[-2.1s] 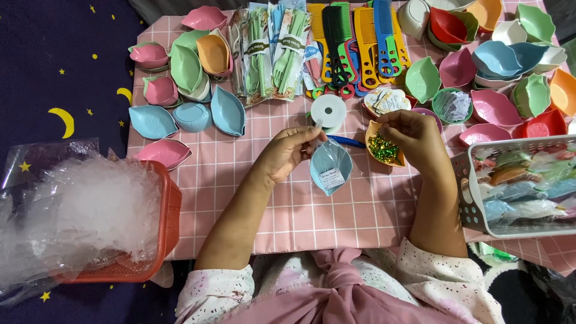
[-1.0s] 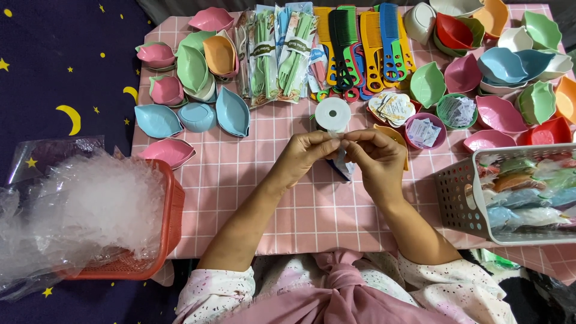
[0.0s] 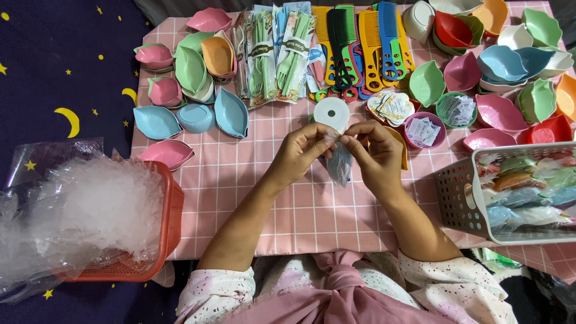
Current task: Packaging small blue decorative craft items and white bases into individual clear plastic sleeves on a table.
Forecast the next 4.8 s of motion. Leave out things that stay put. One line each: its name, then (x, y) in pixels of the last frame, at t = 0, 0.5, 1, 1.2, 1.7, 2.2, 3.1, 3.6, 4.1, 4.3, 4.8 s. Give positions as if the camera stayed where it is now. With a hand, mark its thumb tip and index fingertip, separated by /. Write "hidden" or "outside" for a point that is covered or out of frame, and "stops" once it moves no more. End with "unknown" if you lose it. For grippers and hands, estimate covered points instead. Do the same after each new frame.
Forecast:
blue leaf-shaped dish in clear plastic sleeve: (339, 164) (340, 165) (340, 169) (339, 176) (342, 169) (338, 167) (328, 169) (331, 167) (329, 171) (327, 167) (339, 169)
left hand: (331, 140)/(337, 136) (328, 138)/(335, 128) (333, 143)/(338, 134) (334, 146)/(337, 135) (332, 140)/(327, 126) (332, 142)/(329, 131) (335, 150)/(338, 139) (340, 145)/(344, 144) (343, 151)/(344, 147) (340, 150)/(339, 140) (330, 135)/(333, 129)
right hand: (341, 138)/(346, 133) (340, 137)/(340, 132) (343, 140)/(341, 140) (345, 138)/(342, 139) (338, 141)/(339, 139) (340, 144)/(342, 142) (331, 148)/(342, 115) (342, 139)/(341, 133) (339, 142)/(339, 135) (344, 141)/(344, 131) (330, 152)/(343, 138)

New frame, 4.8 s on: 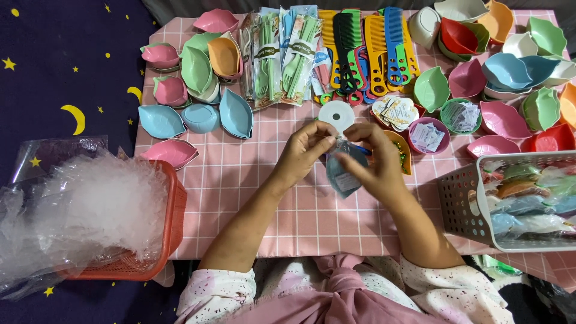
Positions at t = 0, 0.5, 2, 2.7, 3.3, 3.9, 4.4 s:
blue leaf-shaped dish in clear plastic sleeve: (344, 172) (347, 157) (347, 157) (324, 163) (327, 163) (328, 165) (329, 167)
left hand: (335, 138)/(338, 132) (330, 133)/(333, 136) (338, 137)/(332, 141) (327, 129)/(334, 127) (341, 147)/(337, 129) (337, 145)/(331, 129) (342, 149)/(337, 134)
right hand: (335, 154)/(348, 141) (331, 147)/(345, 141) (335, 143)/(339, 140) (334, 143)/(333, 143) (336, 141)/(337, 140) (343, 138)/(344, 138) (344, 136)/(344, 135)

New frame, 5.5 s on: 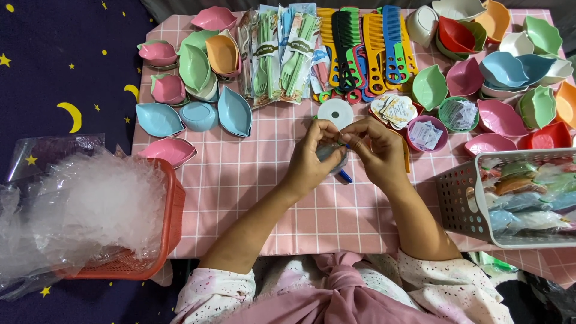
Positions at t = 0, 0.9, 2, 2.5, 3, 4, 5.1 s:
blue leaf-shaped dish in clear plastic sleeve: (331, 157) (328, 157) (326, 154) (327, 152) (326, 152) (326, 152) (329, 169)
left hand: (344, 151)/(336, 133) (318, 122)/(312, 123) (315, 141)/(318, 125) (314, 124)/(313, 120) (314, 124)/(314, 121) (315, 124)/(315, 121) (339, 146)/(340, 138)
right hand: (340, 137)/(338, 133) (310, 156)/(333, 128) (316, 159)/(321, 135) (318, 158)/(327, 130) (320, 156)/(319, 132) (315, 159)/(321, 129) (340, 137)/(339, 137)

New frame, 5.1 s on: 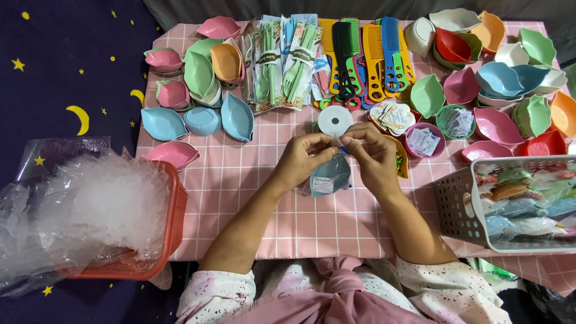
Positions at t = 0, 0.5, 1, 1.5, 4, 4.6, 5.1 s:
blue leaf-shaped dish in clear plastic sleeve: (329, 173) (336, 171) (328, 154) (328, 156) outside outside hidden
left hand: (339, 150)/(340, 143) (340, 147)/(339, 143) (318, 129)/(317, 126) (315, 129)/(315, 119) (250, 150)/(257, 140) (246, 148)/(253, 141) (244, 147)/(251, 140)
right hand: (340, 142)/(339, 142) (338, 139)/(337, 137) (317, 161)/(331, 133) (316, 164)/(330, 131) outside outside unknown

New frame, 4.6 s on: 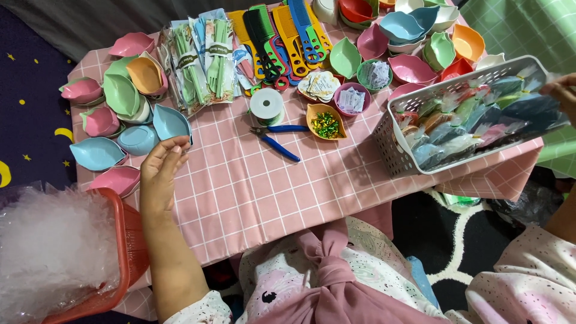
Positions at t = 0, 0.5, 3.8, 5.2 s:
left hand: (178, 147)/(184, 139) (175, 147)/(182, 139) (159, 148)/(167, 141) (164, 149)/(172, 142)

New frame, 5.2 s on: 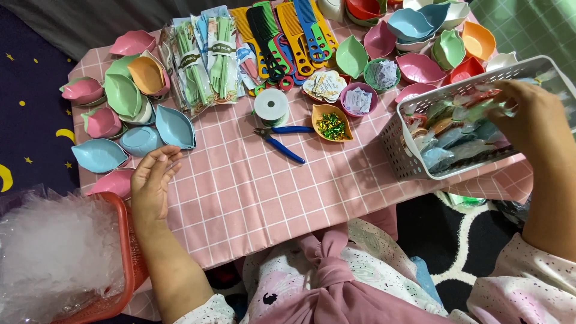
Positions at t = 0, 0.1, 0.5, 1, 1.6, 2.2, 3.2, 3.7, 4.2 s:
left hand: (163, 156)/(172, 148) (163, 156)/(172, 148) (165, 156)/(173, 149) (165, 157)/(173, 149) (164, 157)/(173, 149) (168, 160)/(176, 153) (81, 263)/(69, 265) (50, 265)/(44, 280) (45, 275)/(63, 290)
right hand: (493, 113)/(495, 85) (496, 110)/(503, 85) (505, 123)/(514, 111) (521, 133)/(524, 127) (480, 142)/(488, 134) (472, 139)/(478, 135) (481, 126)/(485, 126) unknown

